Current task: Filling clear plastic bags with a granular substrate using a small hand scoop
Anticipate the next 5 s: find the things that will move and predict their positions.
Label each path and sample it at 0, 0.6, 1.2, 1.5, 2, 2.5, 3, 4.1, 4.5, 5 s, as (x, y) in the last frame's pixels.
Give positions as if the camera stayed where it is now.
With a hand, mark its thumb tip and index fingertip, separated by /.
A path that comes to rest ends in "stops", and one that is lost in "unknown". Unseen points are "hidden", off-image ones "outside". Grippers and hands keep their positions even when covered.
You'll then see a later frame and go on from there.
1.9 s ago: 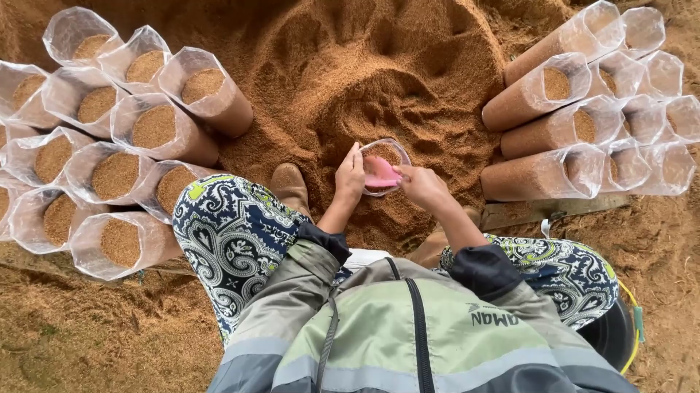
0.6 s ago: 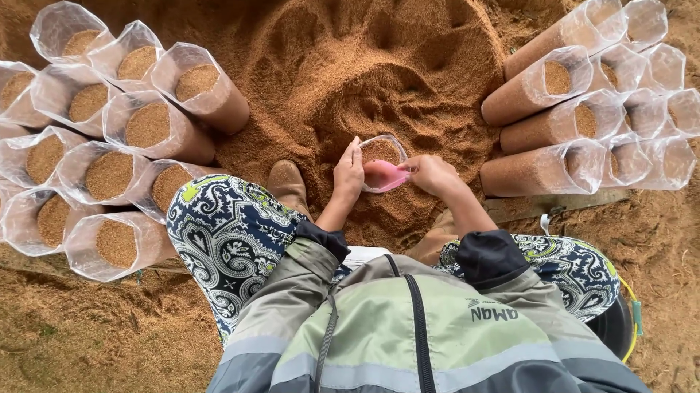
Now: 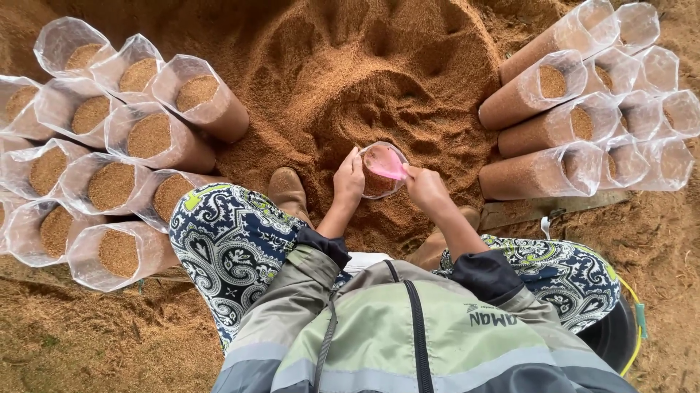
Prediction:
pink plastic scoop: (387, 164) (376, 167) (375, 177) (379, 184) (394, 144) (377, 141) (370, 173) (371, 164) (368, 164) (373, 174)
left hand: (359, 157)/(358, 148) (356, 157)/(357, 148) (356, 156)/(358, 147) (355, 156)/(356, 147) (368, 156)/(364, 139) (367, 168)/(360, 140) (351, 195)/(362, 194) (355, 187)/(364, 182) (351, 186)/(360, 180) (351, 192)/(365, 189)
right hand: (403, 184)/(400, 173) (390, 177)/(387, 171) (394, 182)/(387, 176) (399, 184)/(391, 177) (414, 165)/(410, 159) (396, 161)/(399, 150) (397, 167)/(397, 156) (391, 170)/(391, 160) stops

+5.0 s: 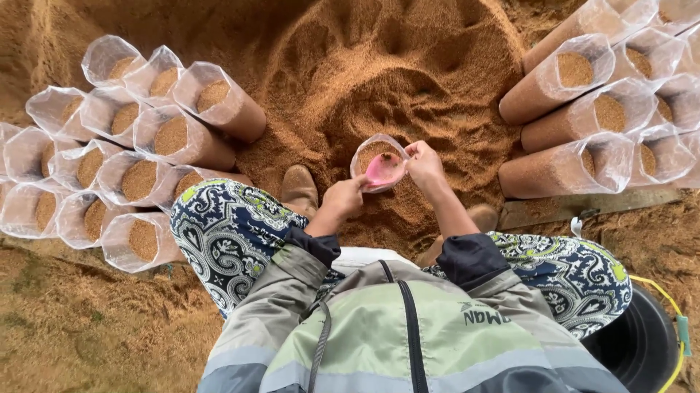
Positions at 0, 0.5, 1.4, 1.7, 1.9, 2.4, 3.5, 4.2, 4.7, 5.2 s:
pink plastic scoop: (382, 170) (377, 175) (380, 165) (378, 162) (375, 161) (372, 163) (379, 162) (377, 168) (392, 170) (399, 164)
left hand: (359, 188)/(374, 185) (352, 189)/(363, 189) (362, 187)/(371, 182) (359, 184)/(371, 175) (360, 182)/(370, 174) (366, 186)/(356, 159) (351, 165)/(354, 143) (353, 161)/(357, 138) (383, 186)/(384, 186) (379, 190)/(386, 187)
right hand: (405, 165)/(402, 155) (404, 165)/(403, 155) (402, 168)/(399, 158) (399, 170)/(398, 160) (399, 170)/(398, 160) (392, 166)/(393, 162) (389, 173)/(387, 161) (393, 175)/(386, 165) (409, 168)/(401, 163) (413, 155)/(399, 156)

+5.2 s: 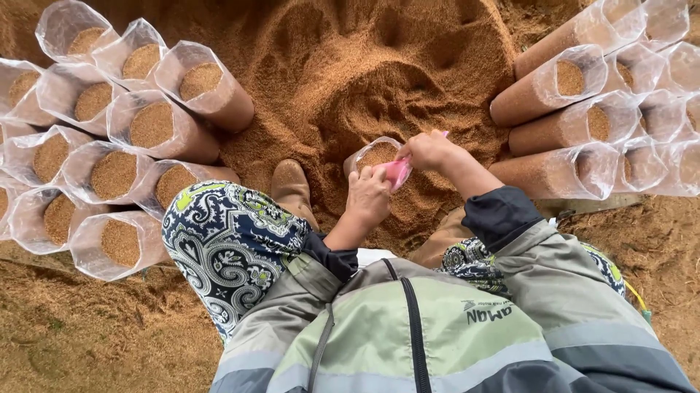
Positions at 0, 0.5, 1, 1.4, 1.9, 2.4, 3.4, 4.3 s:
pink plastic scoop: (399, 169) (401, 158) (388, 182) (387, 177) (380, 173) (383, 167) (387, 165) (381, 178)
left hand: (379, 196)/(386, 192) (380, 171)/(377, 176) (363, 165)/(358, 153) stops
right hand: (415, 161)/(400, 161) (420, 148)/(411, 147) (408, 194)/(401, 179) (404, 189)/(399, 174) (394, 184)/(388, 173) (397, 175)/(392, 175) (401, 177)/(398, 173) (398, 185)/(389, 175)

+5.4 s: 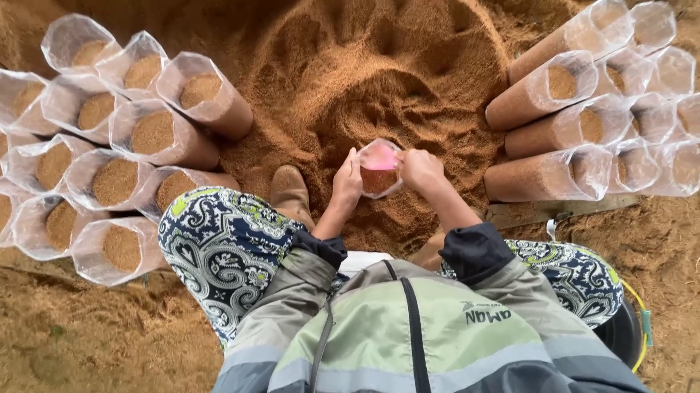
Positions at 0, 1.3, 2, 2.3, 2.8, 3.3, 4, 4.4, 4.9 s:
pink plastic scoop: (382, 159) (393, 171) (394, 147) (395, 146) (378, 175) (377, 175) (372, 164) (376, 174) (377, 173)
left hand: (356, 158)/(355, 149) (391, 189)/(391, 189) (401, 182)/(396, 179) (390, 185)/(379, 157) (359, 203)/(371, 191) (361, 198)/(368, 190) (361, 188)/(363, 182) (358, 202)/(367, 190) (364, 201)/(372, 190)
right hand: (397, 165)/(394, 163) (407, 169)/(399, 166) (410, 167)/(408, 156) (385, 173)/(389, 167) (400, 176)/(400, 166) stops

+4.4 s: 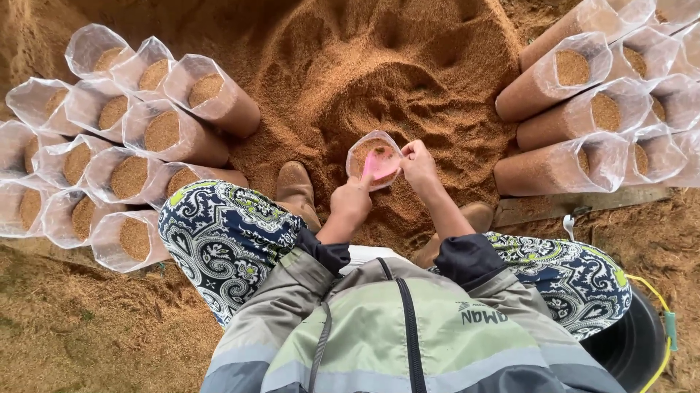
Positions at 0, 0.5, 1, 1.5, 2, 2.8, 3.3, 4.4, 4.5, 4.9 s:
left hand: (361, 194)/(370, 181) (366, 192)/(373, 181) (363, 185)/(367, 177) (361, 183)/(366, 176) (354, 189)/(362, 182) (360, 194)/(369, 184) (350, 189)/(362, 175) (369, 181)/(372, 176) (370, 183)/(373, 176) (363, 179)/(368, 174)

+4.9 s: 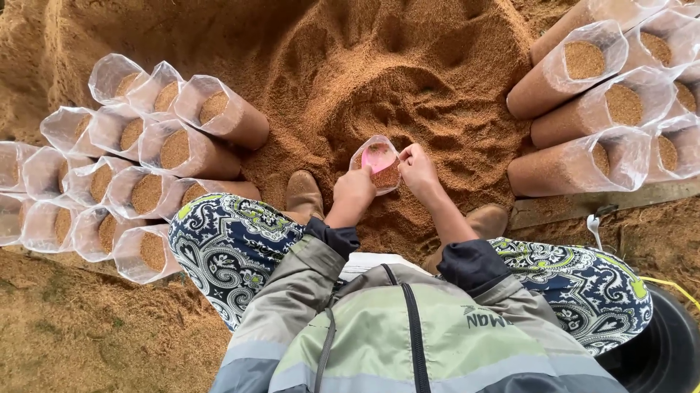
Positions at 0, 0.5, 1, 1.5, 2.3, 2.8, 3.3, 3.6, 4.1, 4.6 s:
pink plastic scoop: (376, 159) (370, 159) (379, 164) (380, 169) (373, 166) (377, 173) (385, 172) (387, 171) (395, 167) (395, 165)
left hand: (364, 183)/(370, 178) (358, 183)/(364, 177) (383, 200)/(382, 178) (358, 165)/(340, 149) (352, 164)/(353, 139) (354, 163)/(362, 139) (379, 190)/(382, 190) (385, 193)/(387, 188) (387, 191)/(390, 187) (390, 194)/(390, 193)
right hand: (401, 169)/(399, 162) (402, 167)/(399, 160) (382, 178)/(386, 173) (391, 185)/(394, 172) (383, 176)/(382, 163) (389, 176)/(382, 164) (395, 169)/(386, 164) (398, 163)/(389, 162) (403, 157)/(393, 158) (395, 150)/(389, 156)

